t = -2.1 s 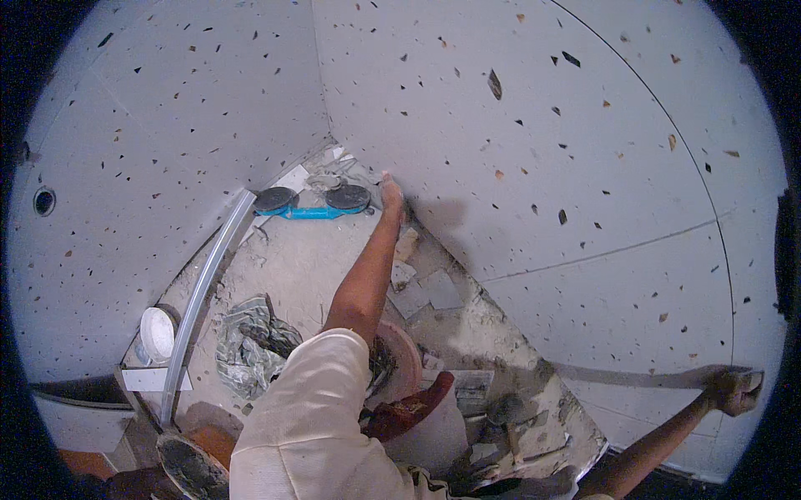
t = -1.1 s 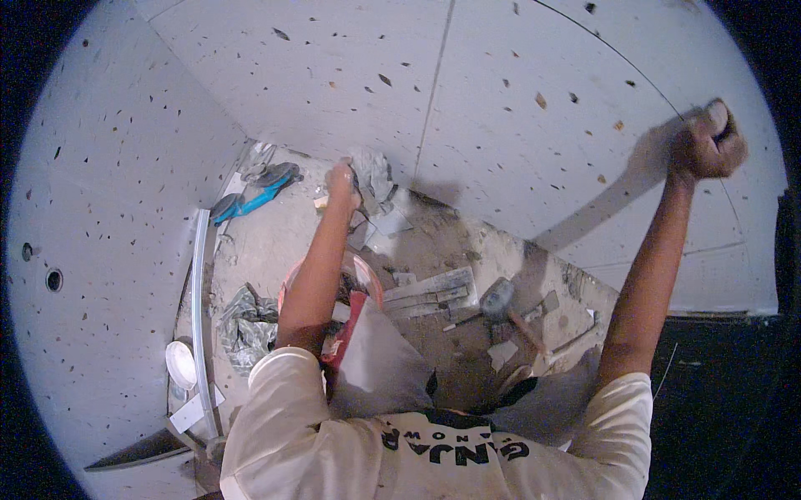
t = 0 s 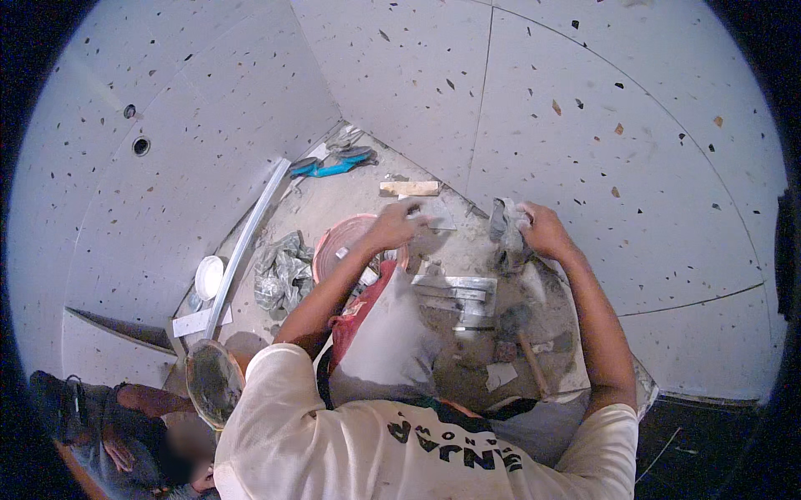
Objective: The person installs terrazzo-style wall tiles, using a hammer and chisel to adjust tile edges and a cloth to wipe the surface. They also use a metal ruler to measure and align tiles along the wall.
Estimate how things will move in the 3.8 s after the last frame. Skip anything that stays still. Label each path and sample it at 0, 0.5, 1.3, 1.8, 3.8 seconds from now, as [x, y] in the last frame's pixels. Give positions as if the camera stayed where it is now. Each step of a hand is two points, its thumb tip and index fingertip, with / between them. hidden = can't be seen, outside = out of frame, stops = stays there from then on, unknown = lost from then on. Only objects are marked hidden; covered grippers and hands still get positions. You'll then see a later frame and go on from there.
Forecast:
grey wiping cloth: [507, 235] [508, 268] [515, 281] [520, 285] [505, 286]
pink bucket of tools: [357, 256] [362, 260] [306, 266] [269, 271] [269, 267]
left hand: [431, 217]/[421, 203] [326, 267]/[315, 261] [264, 269]/[261, 267] [235, 283]/[229, 283] [372, 332]/[363, 322]
right hand: [522, 225]/[519, 209] [525, 256]/[519, 248] [526, 267]/[529, 262] [532, 274]/[533, 267] unknown

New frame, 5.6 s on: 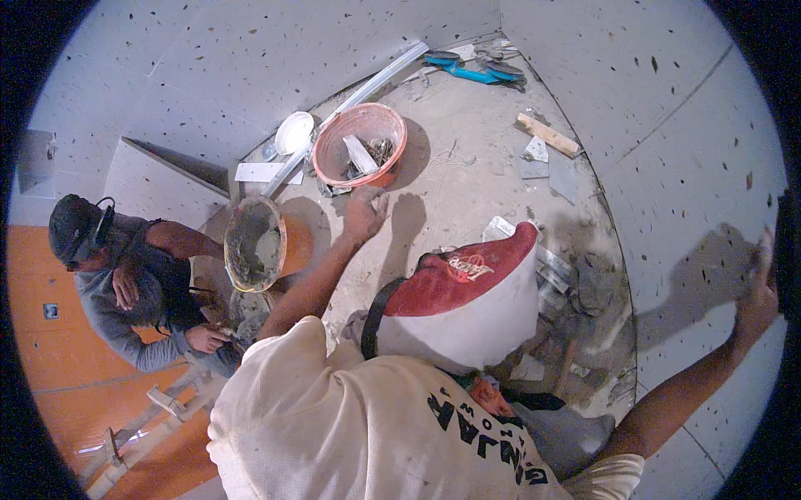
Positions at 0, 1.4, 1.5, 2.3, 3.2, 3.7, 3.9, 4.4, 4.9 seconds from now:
dark pencil: hidden [350, 118] [359, 104] [572, 263] [573, 236] [574, 242] [574, 238] [575, 236] [549, 203]
tape measure: hidden hidden hidden [551, 353] [585, 266] [590, 268] [589, 275] [590, 265] [625, 297]
left hand: [386, 199]/[381, 194] [357, 126]/[353, 121] [371, 115]/[368, 110] [571, 280]/[573, 267] [580, 255]/[573, 263] [581, 263]/[583, 264] [583, 259]/[581, 264] [582, 252]/[577, 257] [561, 216]/[553, 224]
right hand: [760, 251]/[768, 236] [528, 367]/[533, 359] [528, 368]/[534, 360] [543, 363]/[554, 350] [574, 264]/[584, 255] [601, 249]/[589, 255] [604, 256]/[591, 260] [578, 261]/[583, 259] [622, 296]/[626, 294]

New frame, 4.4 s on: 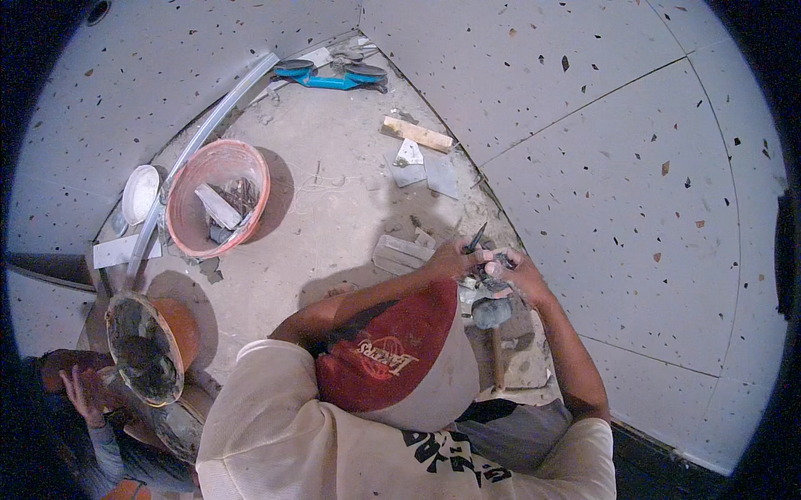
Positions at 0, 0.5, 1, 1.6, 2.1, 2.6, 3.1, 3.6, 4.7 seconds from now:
dark pencil: [476, 239] [438, 211] [404, 203] [400, 278] [397, 294] [398, 294] [397, 293] [375, 257] [350, 175]
tape measure: [499, 265] [541, 281] [619, 232] [578, 142] [564, 126] [559, 123] [563, 128] [602, 151] outside
left hand: [490, 256]/[481, 257] [455, 221]/[445, 230] [416, 209]/[416, 224] [410, 287]/[402, 286] [405, 303]/[397, 299] [405, 302]/[395, 296] [404, 302]/[399, 297] [383, 264]/[375, 263] [352, 185]/[340, 175]
right hand: [489, 266]/[490, 260] [536, 279]/[537, 274] [607, 232]/[617, 223] [574, 152]/[585, 148] [561, 136]/[568, 127] [559, 132]/[566, 126] [561, 136]/[567, 128] [592, 156]/[604, 152] outside

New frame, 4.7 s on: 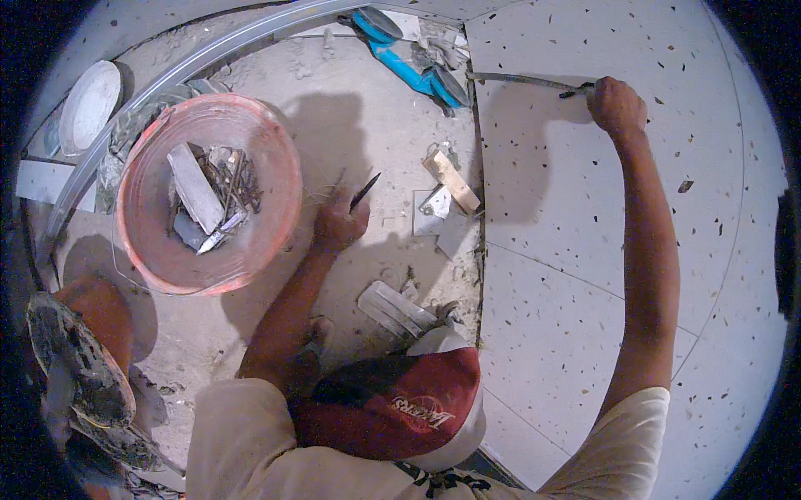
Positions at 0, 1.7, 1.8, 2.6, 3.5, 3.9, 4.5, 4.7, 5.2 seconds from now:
dark pencil: [364, 191] [351, 181] [353, 178] [477, 316] [582, 321] [546, 485] outside outside outside
tape measure: [598, 92] [511, 318] [508, 327] [475, 351] [509, 390] [505, 485] outside outside outside
black door: [495, 495] [495, 495] [495, 495] [495, 495] [495, 495] [495, 495] [495, 495] [495, 495] outside
left hand: [363, 206]/[351, 183] [354, 187]/[344, 185] [355, 186]/[345, 185] [478, 339]/[468, 331] [580, 337]/[559, 335] outside/[582, 499] outside outside outside
right hand: [596, 94]/[605, 92] [506, 313]/[506, 310] [505, 321]/[503, 317] [474, 354]/[470, 350] [511, 398]/[498, 386] outside/[534, 484] outside outside outside

